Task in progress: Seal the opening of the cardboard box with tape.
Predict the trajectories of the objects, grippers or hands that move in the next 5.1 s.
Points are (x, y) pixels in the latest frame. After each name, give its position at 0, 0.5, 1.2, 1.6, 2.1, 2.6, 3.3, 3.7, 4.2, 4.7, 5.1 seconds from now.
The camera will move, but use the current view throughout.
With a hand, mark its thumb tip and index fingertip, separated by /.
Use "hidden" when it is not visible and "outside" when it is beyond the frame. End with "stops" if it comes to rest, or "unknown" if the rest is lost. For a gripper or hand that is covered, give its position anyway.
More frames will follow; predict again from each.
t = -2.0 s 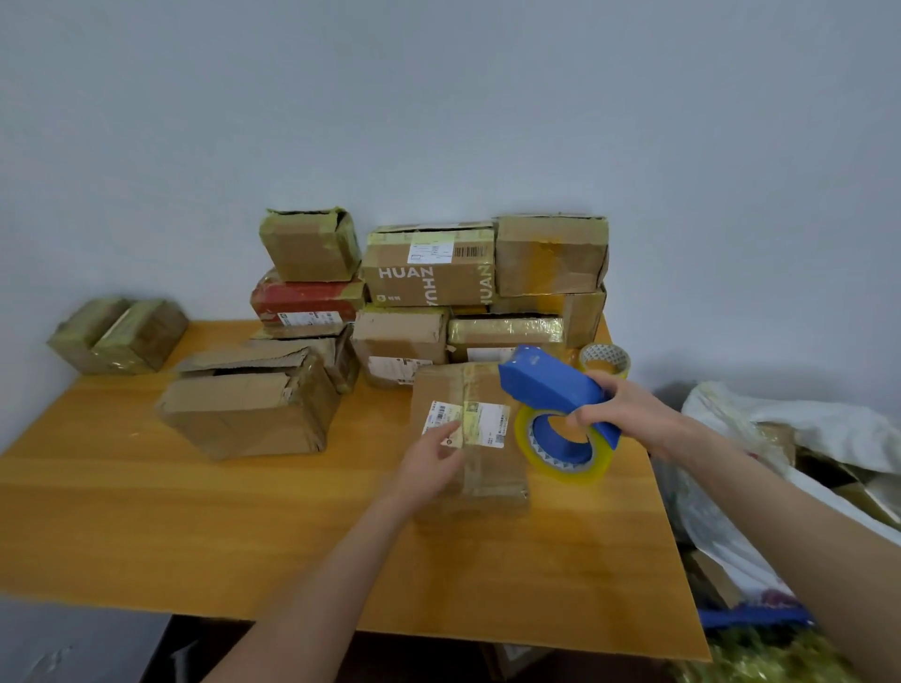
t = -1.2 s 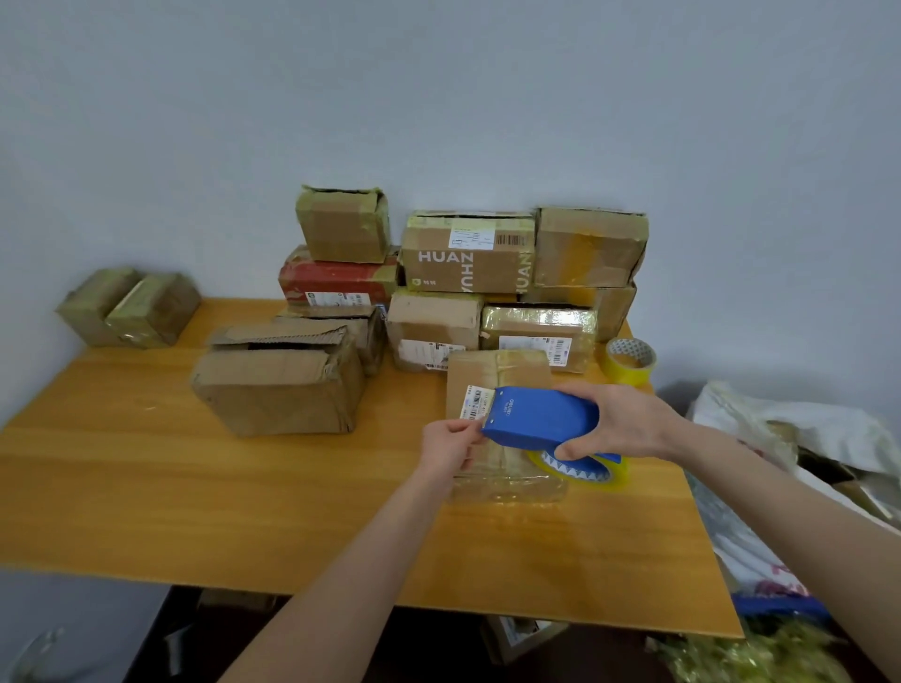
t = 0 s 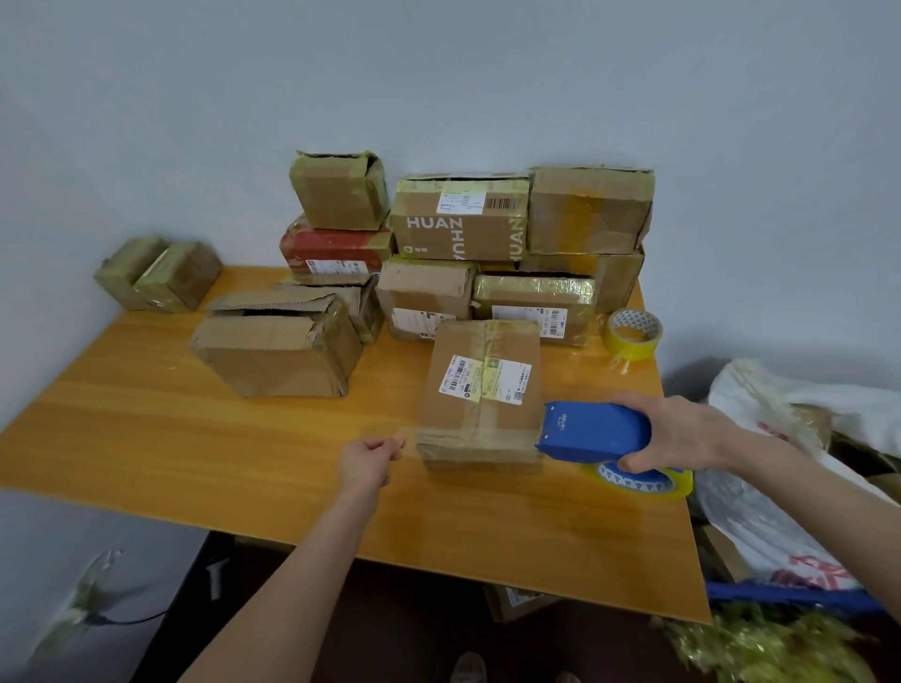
blue tape dispenser with yellowish tape roll: (611, 444) (586, 454) (585, 458) (613, 464) (604, 471) (627, 468) (614, 481) (604, 429) (583, 440) stops
left hand: (397, 437)/(402, 447) (390, 437)/(395, 452) (489, 490)/(499, 424) (505, 489)/(498, 422) (524, 455)/(532, 417) (512, 450)/(525, 415) (515, 454)/(526, 416) (517, 457)/(525, 418) (520, 454)/(522, 414) (474, 459)/(475, 419) (415, 438)/(416, 433)
right hand: (616, 461)/(596, 403) (586, 472)/(572, 417) (574, 480)/(577, 424) (613, 481)/(598, 422) (610, 490)/(595, 440) (635, 488)/(612, 435) (592, 479)/(596, 453) (594, 407)/(611, 407) (596, 420)/(613, 417) (474, 470)/(483, 421) (507, 430)/(520, 410)

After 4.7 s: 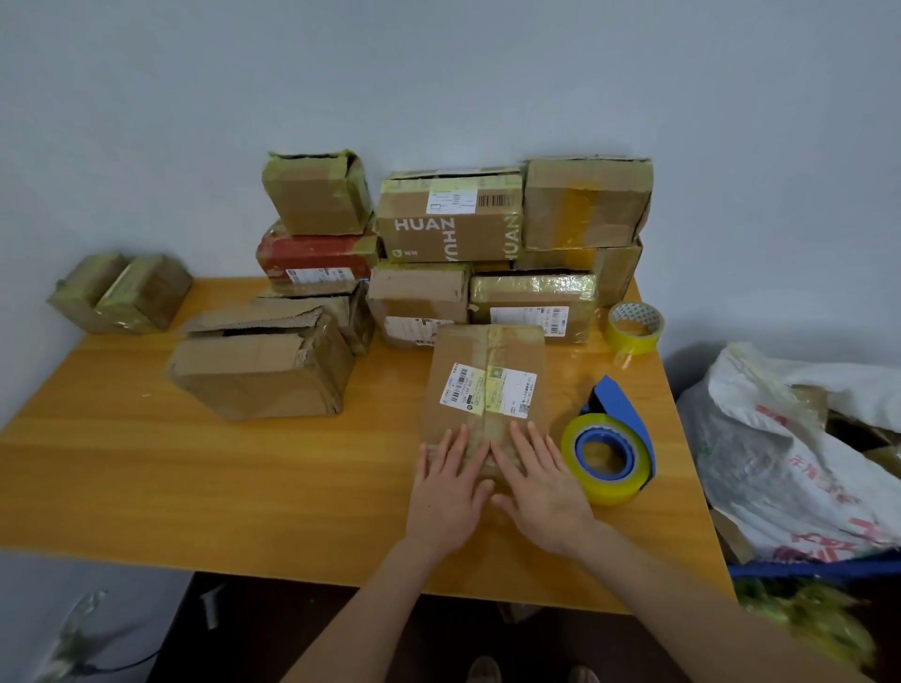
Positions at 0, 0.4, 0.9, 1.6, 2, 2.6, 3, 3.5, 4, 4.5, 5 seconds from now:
flat cardboard box with white labels: (484, 400) (484, 400) (490, 398) (486, 397) (486, 397) (438, 412) (411, 435) (398, 432) (406, 462) (475, 411) (469, 408)
left hand: (489, 475)/(486, 432) (423, 456)/(423, 449) (440, 468)/(425, 461) (461, 473)/(440, 407) (478, 481)/(475, 428) (467, 478)/(446, 417) (374, 505)/(399, 439) (376, 481)/(404, 439) (372, 491)/(357, 490) (460, 441)/(427, 397) (459, 494)/(467, 435)
right hand: (489, 487)/(494, 433) (521, 442)/(531, 419) (539, 465)/(557, 416) (511, 468)/(515, 404) (513, 484)/(500, 426) (497, 458)/(483, 456) (472, 411)/(492, 361) (464, 310)/(464, 320) (471, 428)/(485, 417) (524, 454)/(538, 470) (616, 467)/(643, 466)

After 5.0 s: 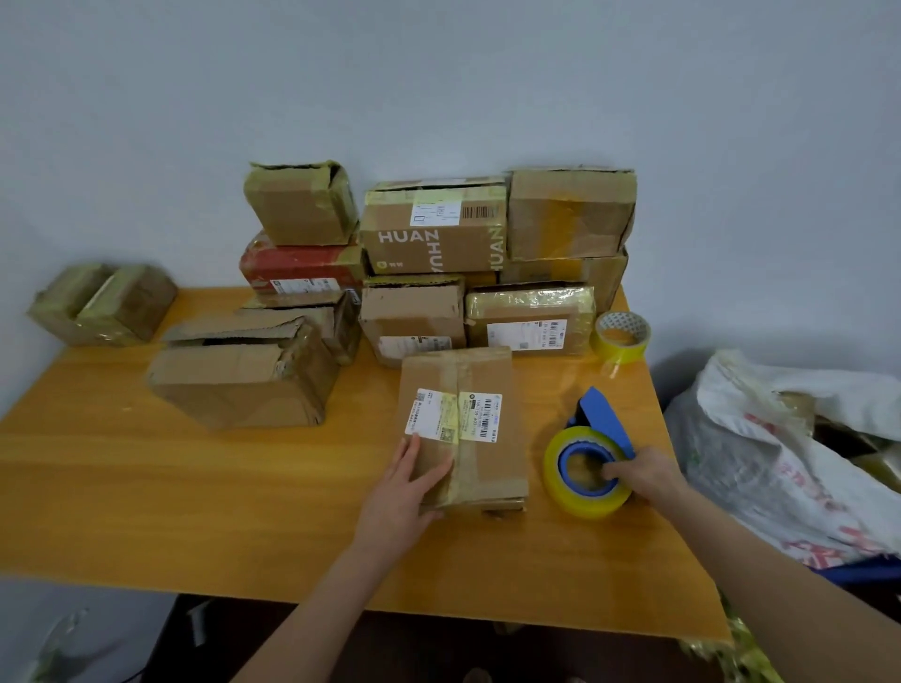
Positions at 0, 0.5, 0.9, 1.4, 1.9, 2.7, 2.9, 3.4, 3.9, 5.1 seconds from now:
blue tape dispenser with yellowish tape roll: (590, 458) (582, 461) (583, 425) (516, 445) (547, 465) (576, 482) (570, 486) (573, 488) (574, 487) (624, 500)
left hand: (443, 509)/(451, 449) (441, 493)/(457, 452) (464, 415)/(451, 408) (442, 429)/(449, 433) (361, 448)/(366, 464) (365, 471)/(373, 484) (367, 474)/(374, 486) (351, 477)/(344, 460) (474, 532)/(478, 457) (472, 535)/(479, 458)
right hand: (602, 479)/(628, 479) (576, 454)/(593, 447) (595, 440)/(581, 401) (534, 477)/(509, 408) (556, 490)/(532, 425) (583, 504)/(560, 442) (580, 508)/(557, 442) (581, 512)/(559, 450) (573, 512)/(558, 448) (596, 510)/(598, 479)

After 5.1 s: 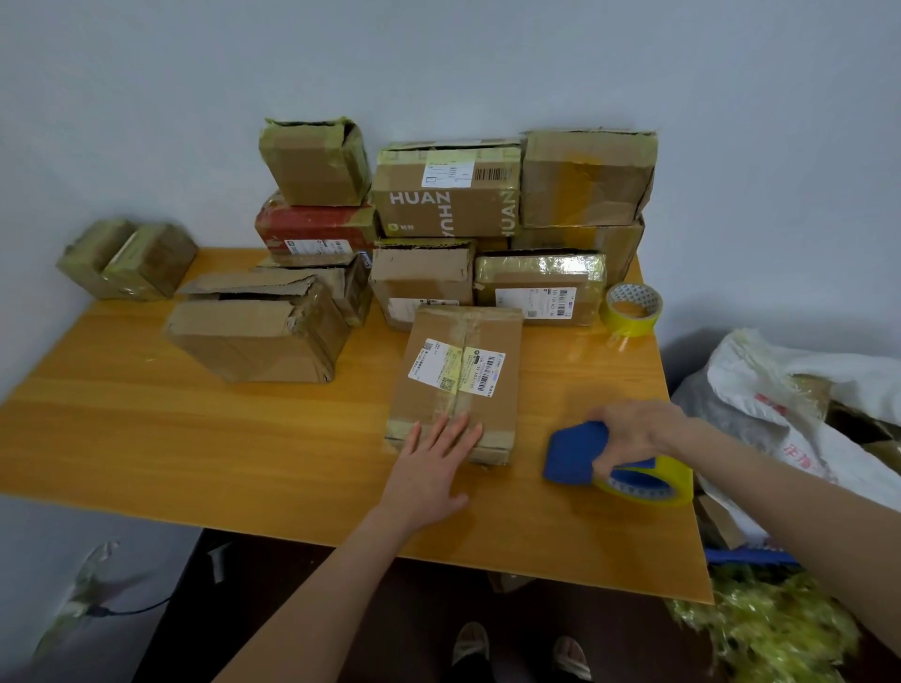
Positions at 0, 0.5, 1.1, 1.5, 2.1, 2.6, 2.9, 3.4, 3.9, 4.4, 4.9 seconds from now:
blue tape dispenser with yellowish tape roll: (617, 462) (571, 421) (593, 421) stops
flat cardboard box with white labels: (456, 382) (456, 382) (456, 382) (456, 382) (455, 380) (455, 376) (456, 374) (455, 376) (457, 376) (447, 369) (331, 264)
left hand: (468, 489)/(479, 417) (471, 486)/(477, 416) (458, 477)/(460, 418) (440, 456)/(424, 406) (395, 442)/(389, 428) (431, 453)/(388, 396) (422, 447)/(403, 385) (438, 470)/(447, 403) (421, 409)/(403, 371) (392, 408)/(377, 395) (252, 317)/(237, 295)
right hand: (589, 471)/(595, 444) (570, 396)/(580, 404) (457, 467)/(457, 414) (462, 475)/(475, 416) (501, 446)/(515, 396) (461, 455)/(496, 407) (468, 447)/(478, 404) (475, 470)/(461, 410) (484, 420)/(500, 380) (470, 437)/(500, 419) (367, 323)/(398, 294)

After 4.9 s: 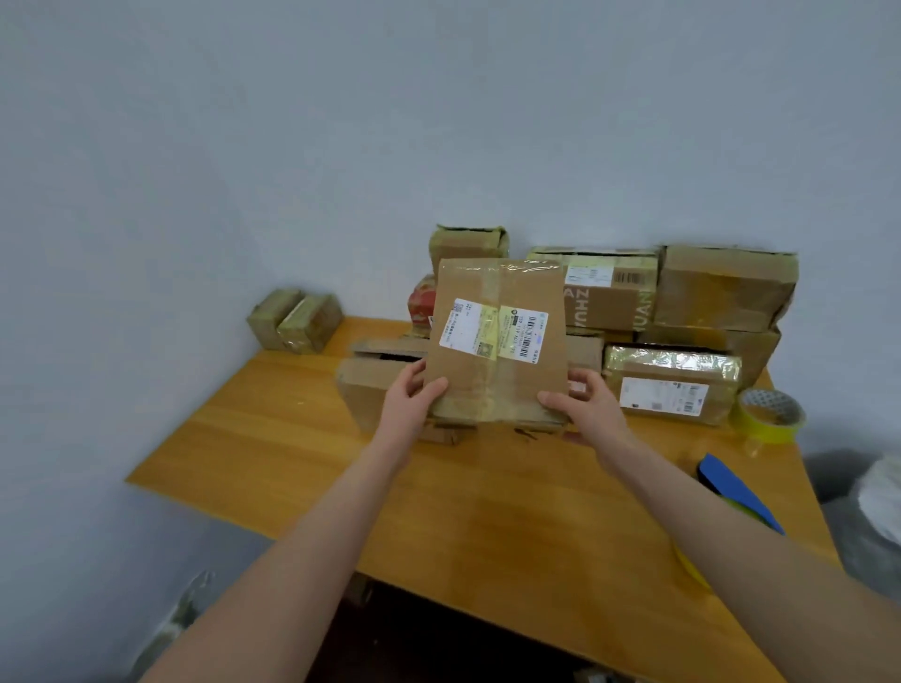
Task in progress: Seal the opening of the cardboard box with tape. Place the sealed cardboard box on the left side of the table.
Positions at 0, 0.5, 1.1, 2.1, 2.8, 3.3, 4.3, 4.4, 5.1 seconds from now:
blue tape dispenser with yellowish tape roll: (729, 518) (729, 518) (729, 518) (729, 518) (729, 518) (729, 518) (729, 518) (729, 518) (709, 531)
flat cardboard box with white labels: (497, 342) (313, 293) (252, 379) (240, 378) stops
plain cardboard box with torn flaps: (394, 390) (394, 390) (394, 390) (394, 390) (438, 405) (564, 442) (583, 446) stops
left hand: (443, 377)/(428, 358) (256, 320)/(250, 318) (201, 362)/(195, 351) (331, 341)/(333, 329) (389, 361)/(382, 359) (516, 398)/(505, 368) (593, 452)/(582, 406) (591, 451)/(579, 406) (580, 449)/(572, 404)
right hand: (537, 394)/(560, 373) (324, 328)/(357, 296) (241, 392)/(278, 380) (367, 324)/(384, 305) (473, 366)/(499, 376) (628, 408)/(652, 388) (648, 418)/(642, 404) (700, 424)/(709, 412) (712, 521)/(728, 529)

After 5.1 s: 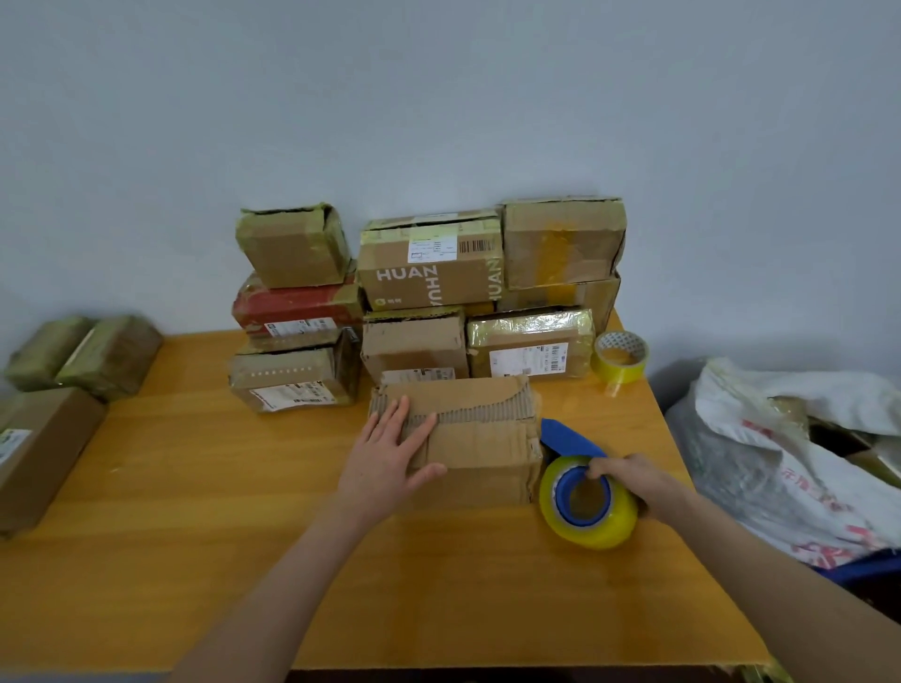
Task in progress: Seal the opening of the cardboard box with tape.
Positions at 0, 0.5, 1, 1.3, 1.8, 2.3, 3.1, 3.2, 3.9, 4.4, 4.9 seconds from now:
blue tape dispenser with yellowish tape roll: (586, 489) (564, 345) (469, 385) (469, 387) (446, 386) (464, 398) (459, 399) (457, 399) (497, 393) (494, 390) (541, 394)
left hand: (442, 464)/(432, 404) (441, 464)/(433, 409) (365, 396)/(372, 390) (389, 365)/(401, 389) (361, 382)/(368, 394) (330, 419)/(337, 436) (433, 463)/(400, 402) (431, 465)/(401, 403) (452, 462)/(414, 395) (441, 455)/(409, 396) (435, 462)/(423, 402)
right hand: (586, 481)/(600, 483) (556, 353)/(568, 323) (480, 409)/(467, 367) (480, 411)/(468, 367) (451, 405)/(434, 360) (462, 414)/(449, 370) (440, 416)/(443, 362) (440, 416)/(437, 360) (478, 402)/(475, 359) (478, 402)/(466, 359) (522, 406)/(513, 368)

